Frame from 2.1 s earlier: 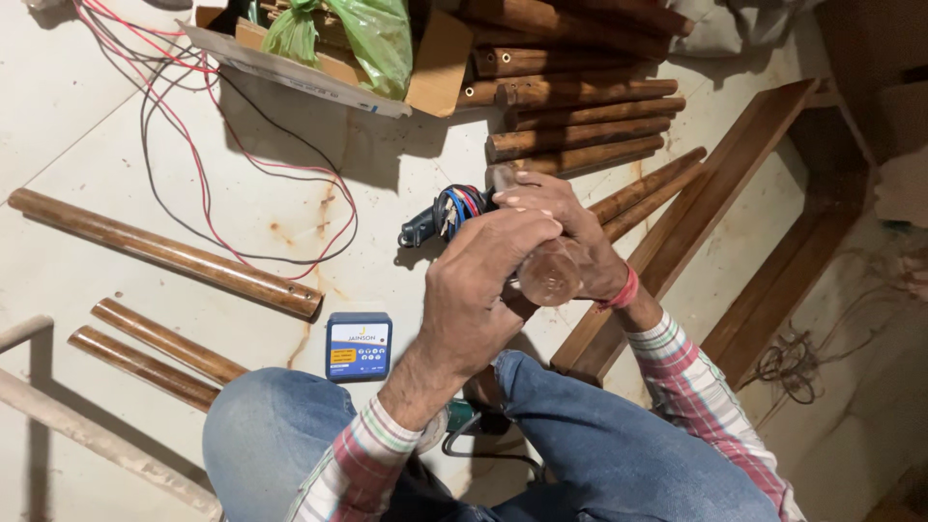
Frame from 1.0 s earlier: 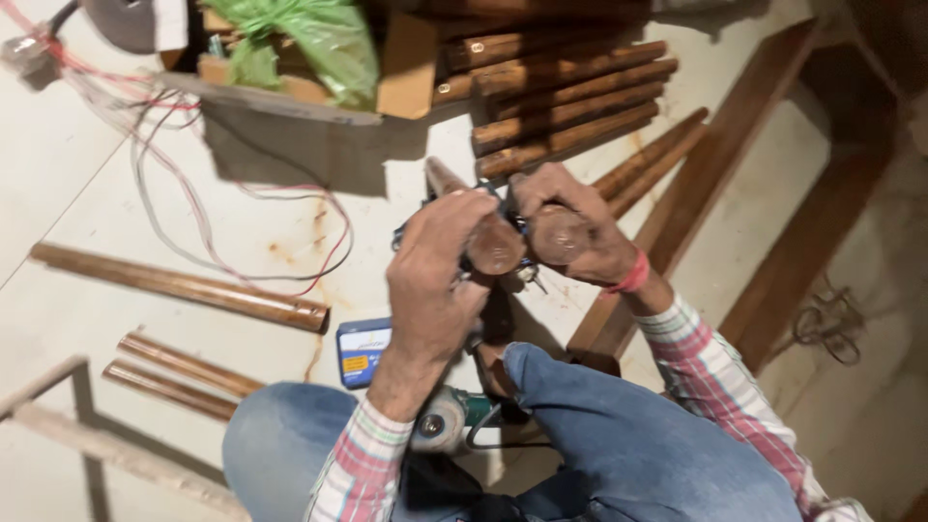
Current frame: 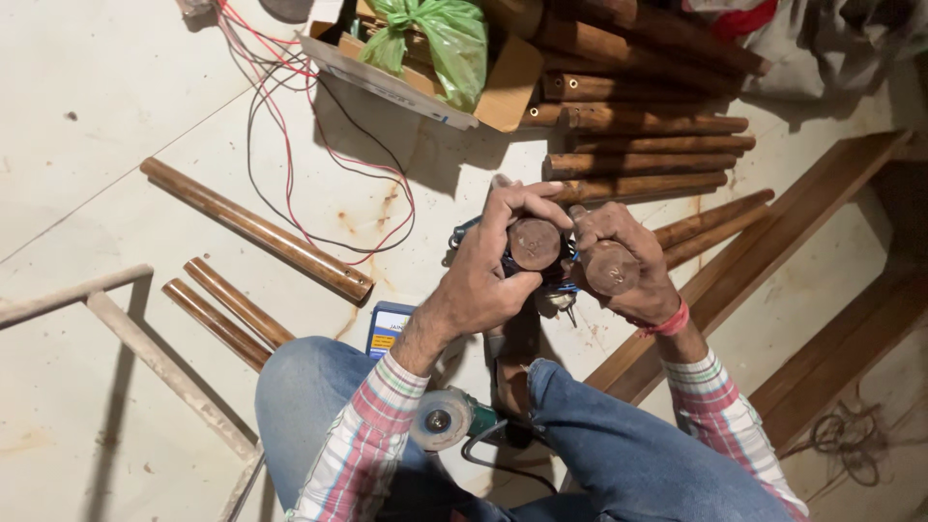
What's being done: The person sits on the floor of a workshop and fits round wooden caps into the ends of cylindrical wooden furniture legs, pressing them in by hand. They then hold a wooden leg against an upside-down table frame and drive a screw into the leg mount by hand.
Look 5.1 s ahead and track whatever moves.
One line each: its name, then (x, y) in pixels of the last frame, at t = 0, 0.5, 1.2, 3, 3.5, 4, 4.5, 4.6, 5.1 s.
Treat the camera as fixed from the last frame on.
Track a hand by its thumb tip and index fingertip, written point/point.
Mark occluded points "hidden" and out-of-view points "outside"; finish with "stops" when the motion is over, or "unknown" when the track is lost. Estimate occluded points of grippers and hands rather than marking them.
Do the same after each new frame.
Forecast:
tapered brown wooden leg: (525, 229) (504, 234) (283, 217) hidden hidden hidden hidden hidden hidden
tapered brown wooden leg: (602, 252) (600, 269) (660, 300) (736, 237) (741, 192) (722, 186) stops
tapered brown wooden leg: (635, 186) (635, 186) (635, 186) (635, 186) (635, 186) (647, 189) (600, 271) (605, 268) (631, 250)
tapered brown wooden leg: (638, 164) (638, 164) (638, 164) (638, 164) (638, 164) (645, 167) (592, 225) stops
left hand: (533, 269)/(549, 213) (525, 263)/(528, 218) (346, 251)/(330, 211) (231, 246)/(198, 154) (450, 304)/(479, 265) (450, 294)/(473, 255) (576, 269)/(593, 192) (578, 268)/(602, 192) (586, 256)/(600, 196)
right hand: (569, 278)/(581, 245) (573, 278)/(581, 244) (558, 252)/(571, 222) (528, 293)/(523, 255) (610, 234)/(611, 197) (578, 208)/(581, 151) (570, 276)/(595, 196) (572, 281)/(592, 197) (580, 258)/(599, 188)

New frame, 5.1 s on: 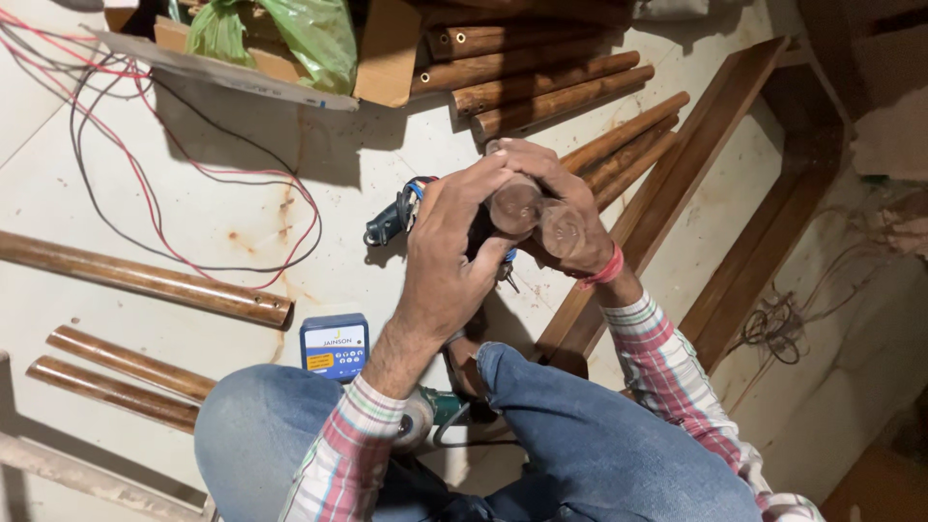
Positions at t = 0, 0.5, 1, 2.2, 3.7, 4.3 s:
tapered brown wooden leg: (551, 218) (527, 212) (547, 152) hidden hidden hidden
tapered brown wooden leg: (510, 194) (489, 199) (562, 163) hidden hidden hidden
tapered brown wooden leg: (566, 101) (566, 101) (566, 101) (493, 202) (495, 213) (551, 129)
tapered brown wooden leg: (547, 81) (547, 81) (547, 81) (522, 160) (525, 184) (554, 100)
left hand: (504, 237)/(503, 173) (483, 239)/(476, 177) (478, 260)/(465, 193) (506, 246)/(480, 174) (523, 246)/(496, 181) (477, 238)/(445, 181)
right hand: (500, 239)/(504, 160) (477, 235)/(491, 161) (513, 200)/(503, 162) (481, 182)/(513, 133) (477, 209)/(544, 165) (498, 155)/(503, 95)

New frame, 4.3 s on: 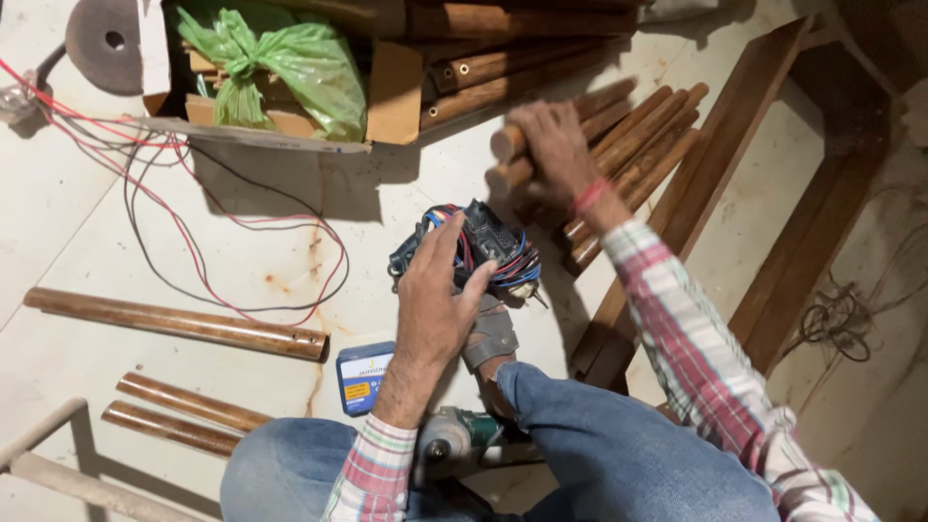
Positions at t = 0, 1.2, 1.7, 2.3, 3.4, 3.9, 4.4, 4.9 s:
tapered brown wooden leg: (513, 87) (492, 246) (481, 245) (430, 254) (444, 243) (432, 234) (532, 121) (533, 106)
tapered brown wooden leg: (519, 61) (492, 172) (488, 183) (479, 198) (500, 177) (479, 206) (566, 88) (611, 77)
left hand: (492, 265)/(456, 213) (520, 285)/(463, 198) (515, 270)/(459, 191) (475, 269)/(444, 212) (481, 256)/(457, 202) (466, 258)/(436, 203) (427, 248)/(400, 219) (408, 258)/(385, 228)
right hand: (512, 175)/(510, 118) (463, 223)/(486, 165) (461, 226)/(485, 157) (451, 248)/(472, 174) (514, 222)/(494, 157) (450, 246)/(425, 190) (525, 138)/(504, 103) (470, 31)/outside

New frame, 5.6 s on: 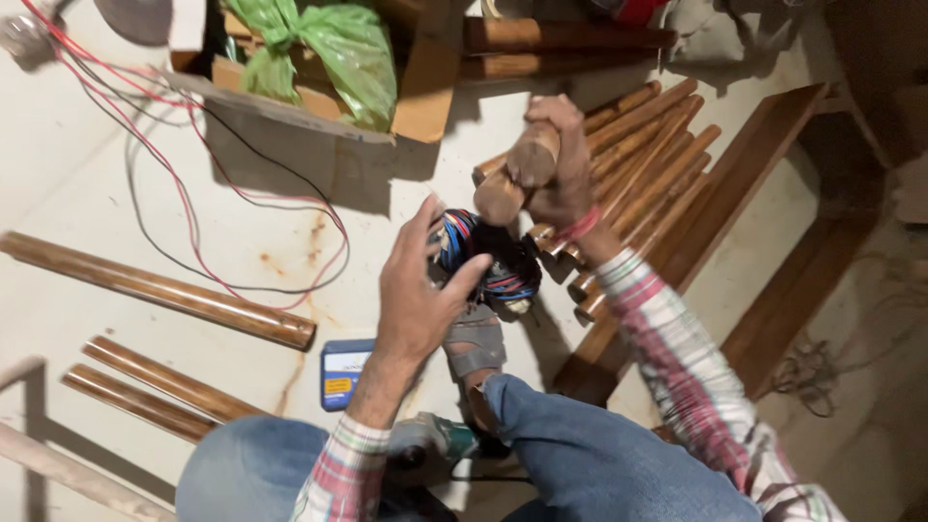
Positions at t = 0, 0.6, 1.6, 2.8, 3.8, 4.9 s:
tapered brown wooden leg: (506, 188) (493, 232) (483, 232) (473, 241) (462, 253) (453, 267)
tapered brown wooden leg: (538, 148) (524, 190) (521, 203) (526, 212) (507, 232) (504, 245)
left hand: (481, 261)/(436, 199) (520, 265)/(504, 198) (527, 275)/(503, 203) (532, 276)/(491, 198) (493, 284)/(478, 204) (501, 292)/(473, 246)
right hand: (496, 168)/(528, 112) (473, 247)/(528, 171) (507, 246)/(522, 186) (504, 254)/(541, 190) (491, 253)/(528, 208) (464, 283)/(505, 219)

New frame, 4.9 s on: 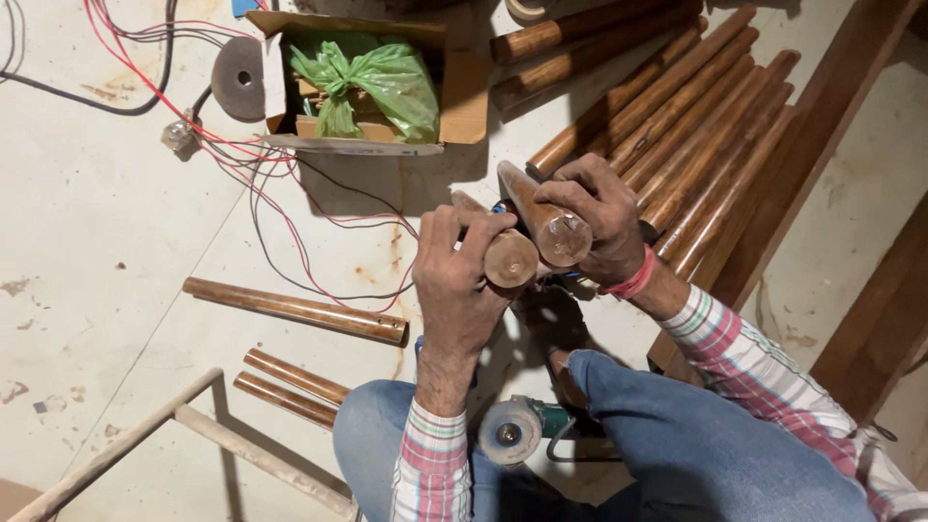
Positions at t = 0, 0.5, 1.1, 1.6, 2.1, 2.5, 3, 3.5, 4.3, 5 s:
tapered brown wooden leg: (493, 239) (488, 239) (435, 256) (365, 305) (322, 416) hidden hidden hidden hidden hidden
tapered brown wooden leg: (542, 215) (539, 213) (563, 173) (462, 217) (378, 266) outside hidden hidden hidden hidden
tapered brown wooden leg: (594, 57) (594, 57) (594, 57) (594, 57) hidden hidden hidden hidden (601, 55) (556, 173)
tapered brown wooden leg: (583, 25) (583, 25) (583, 25) (583, 25) (583, 25) (583, 25) (583, 25) (583, 25) (583, 25) (575, 121)
left hand: (544, 256)/(508, 219) (538, 254)/(503, 212) (489, 252)/(439, 222) (413, 294)/(384, 266) (221, 375)/(249, 338) unknown
right hand: (515, 257)/(541, 192) (517, 246)/(545, 190) (500, 190)/(499, 175) (476, 225)/(466, 193) (391, 310)/(346, 228) outside unknown

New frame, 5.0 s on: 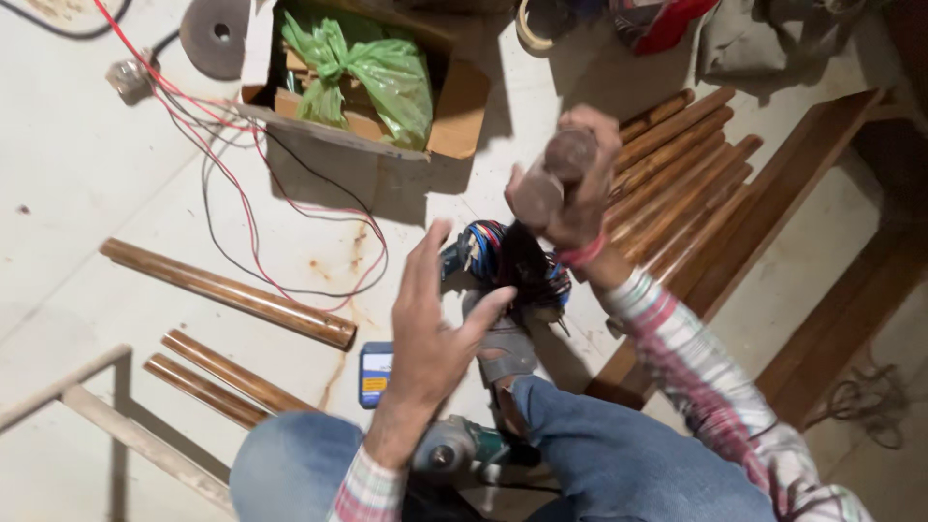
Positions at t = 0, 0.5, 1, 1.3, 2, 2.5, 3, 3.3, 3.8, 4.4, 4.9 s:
tapered brown wooden leg: (536, 206) (502, 257) (464, 266) (450, 264) (457, 272) (455, 274) (441, 278) (430, 276) (431, 279) (412, 280) (385, 279)
tapered brown wooden leg: (567, 162) (536, 232) (492, 238) (478, 232) (484, 264) (479, 274) (484, 270) (531, 231) (534, 204) (571, 136) (604, 94)
left hand: (500, 296)/(443, 229) (530, 299)/(521, 230) (500, 295)/(464, 235) (493, 290)/(439, 231) (474, 314)/(456, 236) (473, 313)/(453, 244) (480, 313)/(441, 253) (480, 309)/(429, 253) (479, 311)/(427, 258) (456, 309)/(397, 260) (457, 255)/(310, 252)
right hand: (507, 173)/(565, 125) (484, 281)/(543, 212) (447, 283)/(498, 207) (440, 286)/(484, 201) (503, 302)/(484, 235) (499, 312)/(477, 243) (506, 307)/(488, 243) (517, 258)/(536, 212) (519, 218)/(524, 175) (501, 178)/(491, 147) (338, 267)/(299, 248)

